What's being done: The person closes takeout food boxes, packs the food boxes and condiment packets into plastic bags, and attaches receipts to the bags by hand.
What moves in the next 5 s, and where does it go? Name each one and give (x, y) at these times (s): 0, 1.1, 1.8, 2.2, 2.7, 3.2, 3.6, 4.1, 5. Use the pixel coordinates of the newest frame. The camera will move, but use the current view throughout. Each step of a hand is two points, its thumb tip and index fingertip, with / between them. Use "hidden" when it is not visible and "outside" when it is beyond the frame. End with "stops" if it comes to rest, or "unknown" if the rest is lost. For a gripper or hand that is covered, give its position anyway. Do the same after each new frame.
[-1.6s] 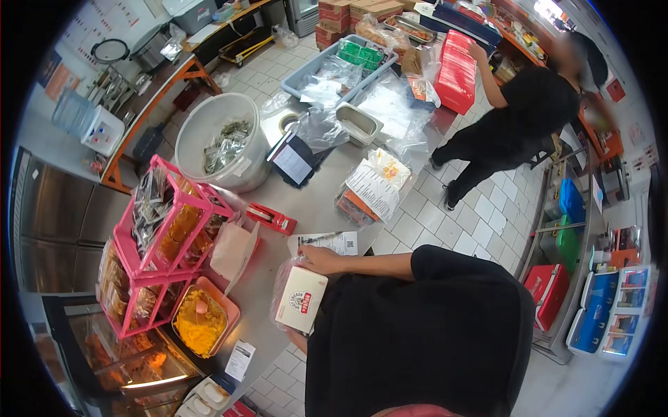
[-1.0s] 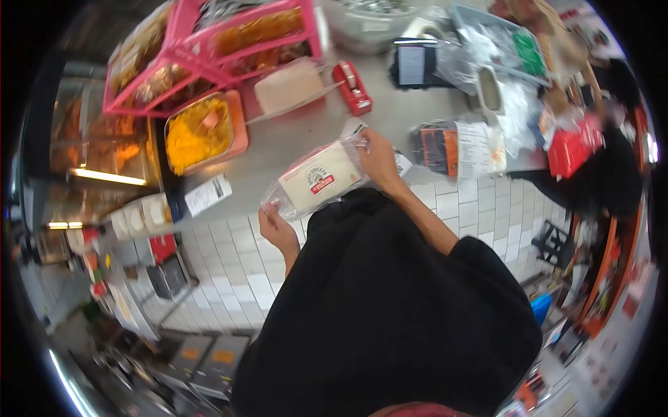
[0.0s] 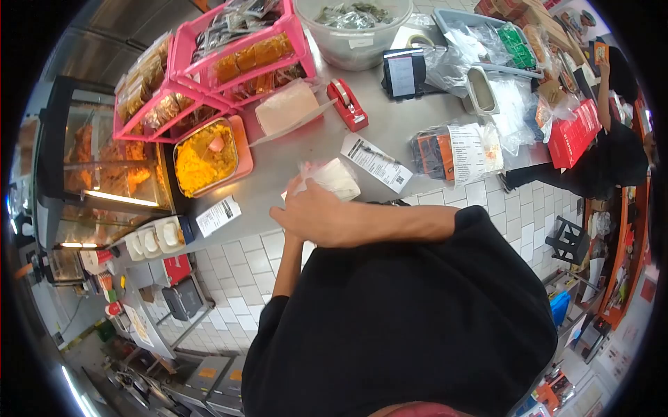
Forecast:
red and white takeout box in clear bag: (330, 182) (219, 177) (328, 190) (322, 192) (308, 196) (308, 192) (308, 195) (310, 193) (310, 199)
printed receipt with QR code: (376, 163) (376, 163) (376, 163) (376, 163) (376, 163) (376, 163) (376, 163) (376, 163) (363, 157)
thin white bag tie: hidden hidden hidden (433, 70) (316, 203) (324, 215) (326, 215) (312, 210) hidden
left hand: (334, 195)/(313, 175) (156, 171)/(154, 166) (317, 190)/(307, 199) (306, 202)/(303, 197) (307, 215)/(303, 206) (305, 203)/(308, 206) (308, 204)/(310, 206) (305, 203)/(307, 205) (370, 162)/(368, 160)
right hand: (297, 228)/(292, 217) (479, 69)/(479, 69) (484, 88)/(484, 87) (449, 68)/(446, 68) (313, 196)/(314, 199) (316, 201)/(319, 203) (312, 194)/(314, 199) (314, 208)/(317, 204) (368, 154)/(369, 144)

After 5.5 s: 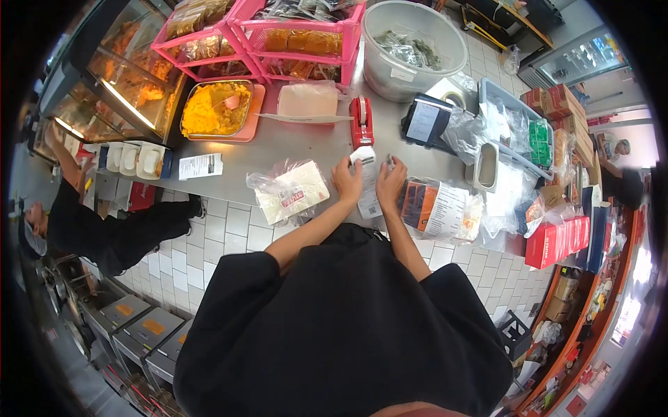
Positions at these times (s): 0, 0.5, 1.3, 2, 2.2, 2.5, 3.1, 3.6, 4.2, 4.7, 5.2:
red and white takeout box in clear bag: (292, 192) (292, 192) (292, 192) (286, 189) (293, 190) (315, 174) (318, 171) (312, 169) (306, 171) (333, 177) (548, 214)
printed receipt with QR code: (366, 182) (313, 208) (310, 221) (299, 202) (310, 200) (336, 179) (337, 176) (339, 164) (327, 174) (345, 180) hidden
left hand: (357, 160)/(352, 160) (309, 179)/(311, 186) (316, 213)/(314, 207) (263, 210)/(266, 207) (278, 216)/(283, 215) (311, 209)/(314, 209) (314, 207)/(316, 209) (313, 209)/(310, 217) (316, 212)/(313, 194) (317, 190)/(314, 170) (415, 180)/(421, 173)
right hand: (384, 162)/(392, 156) (365, 136)/(364, 141) (324, 203)/(333, 199) (325, 180)/(329, 176) (333, 170)/(324, 171) (365, 129)/(365, 135) (370, 150)/(372, 158) (305, 191)/(321, 189) (314, 177)/(329, 148) (334, 172)/(334, 165) (607, 258)/(586, 247)

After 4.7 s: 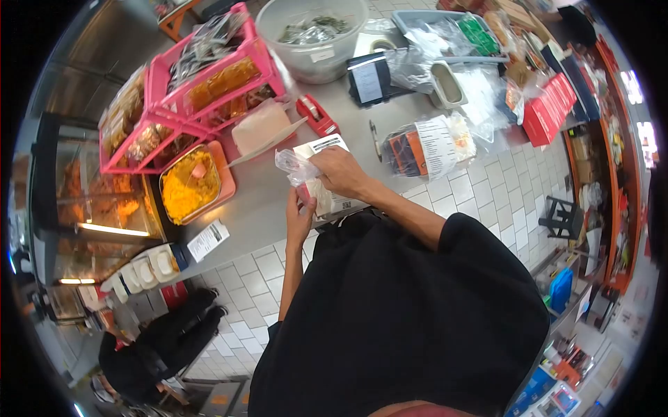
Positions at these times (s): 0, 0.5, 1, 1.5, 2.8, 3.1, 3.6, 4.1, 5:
red and white takeout box in clear bag: (320, 177) (523, 90) (528, 133) (490, 117) (474, 133) stops
printed receipt with QR code: (333, 174) hidden hidden hidden (479, 125) (479, 125) (479, 125) (479, 125) hidden
large clear plastic bag: hidden hidden hidden hidden (487, 125) (487, 126) (545, 110) (492, 46) (367, 72)
left hand: (315, 197)/(302, 182) (389, 135)/(391, 126) (378, 149)/(379, 150) (401, 140)/(396, 138) (374, 144)/(376, 151) (373, 147)/(376, 151) (374, 142)/(377, 144) (487, 70)/(458, 34) (374, 39)/(349, 25)
right hand: (318, 173)/(314, 168) (597, 96)/(573, 98) (551, 122)/(546, 125) (503, 121)/(500, 120) (493, 141)/(497, 148) (485, 132)/(491, 136) (556, 112)/(557, 115) (547, 50)/(546, 41) (390, 49)/(361, 36)

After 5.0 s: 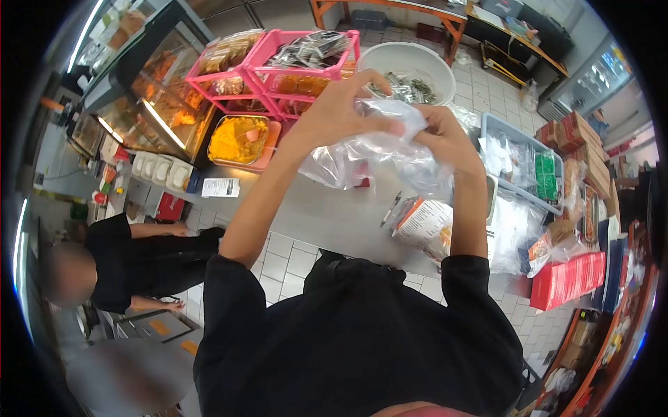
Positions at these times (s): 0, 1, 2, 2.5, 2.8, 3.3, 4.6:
large clear plastic bag: (381, 146) (354, 159) (262, 163) (262, 151) (280, 165) (301, 162) (298, 217)
left hand: (392, 122)/(385, 101) (291, 175)/(304, 183) (245, 185)/(235, 186) (227, 161)/(242, 153) (236, 172)/(239, 180) (301, 150)/(300, 136) (279, 204)/(282, 218)
right hand: (406, 137)/(392, 115) (414, 137)/(409, 127) (296, 154)/(300, 144) (316, 150)/(311, 142) (374, 146)/(377, 143) (338, 130)/(334, 98) (297, 231)/(295, 223)

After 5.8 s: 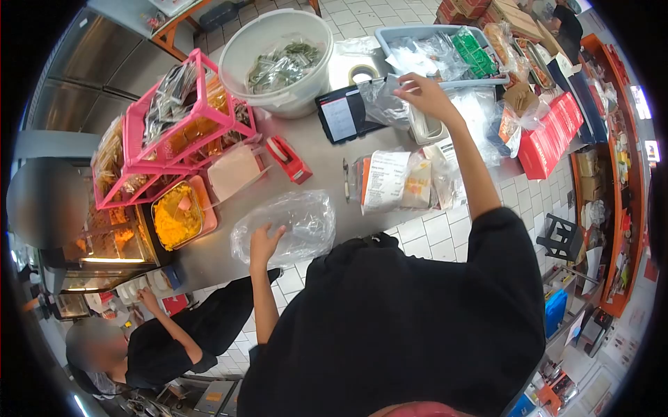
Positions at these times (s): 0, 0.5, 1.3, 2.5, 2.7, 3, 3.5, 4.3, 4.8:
large clear plastic bag: (285, 227) (295, 214) (287, 225) (285, 228) (285, 229) (284, 230) (275, 234) (283, 233) (283, 233)
small crumpled clear plastic bag: (384, 102) (395, 84) (414, 66) hidden hidden hidden hidden hidden hidden
thin translucent plastic gloves: (420, 57) (420, 57) (420, 57) (423, 58) (428, 54) (370, 72) (280, 238) stops
left hand: (285, 230)/(269, 222) (358, 149)/(357, 141) (275, 235)/(266, 235) (274, 223)/(265, 220) (273, 228)/(265, 225) (266, 227)/(264, 226) (270, 241)/(264, 231) (261, 278)/(260, 272) (228, 251)/(226, 242)
right hand: (396, 94)/(400, 80) (413, 82)/(426, 66) (409, 73)/(409, 65) (448, 44)/(452, 47) (443, 33)/(448, 27) (394, 125)/(390, 119) (268, 240)/(262, 234) (271, 56)/(271, 54) (206, 55)/(206, 56)

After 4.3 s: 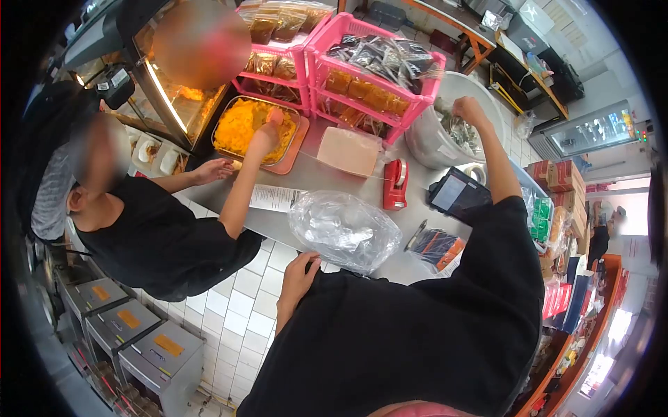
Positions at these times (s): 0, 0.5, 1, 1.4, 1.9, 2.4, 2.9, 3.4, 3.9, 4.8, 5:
clear packet of green condiment: hidden (498, 114) (348, 225) (178, 161) hidden hidden hidden hidden hidden hidden hidden
clear packet of green condiment: hidden hidden hidden (341, 253) (347, 226) (193, 352) (85, 190) hidden hidden hidden hidden
clear packet of green condiment: hidden hidden hidden hidden (360, 209) (255, 271) (136, 337) (82, 298) (66, 198) hidden hidden
left hand: (319, 260)/(318, 253) (354, 224)/(356, 215) (333, 217)/(337, 216) (166, 184)/(171, 182) (327, 226)/(331, 209) (184, 351)/(179, 340) (80, 200)/(83, 195) (84, 300)/(84, 300) (59, 198)/(67, 185) (72, 205)/(76, 196) (64, 290)/(66, 278)
right hand: (456, 112)/(456, 110) (504, 109)/(500, 106) (368, 229)/(363, 222) (332, 236)/(326, 225) (356, 213)/(352, 197) (253, 263)/(251, 258) (131, 320)/(127, 317) (78, 290)/(79, 288) (75, 278)/(66, 277) (133, 329)/(126, 327) (204, 285)/(203, 287)

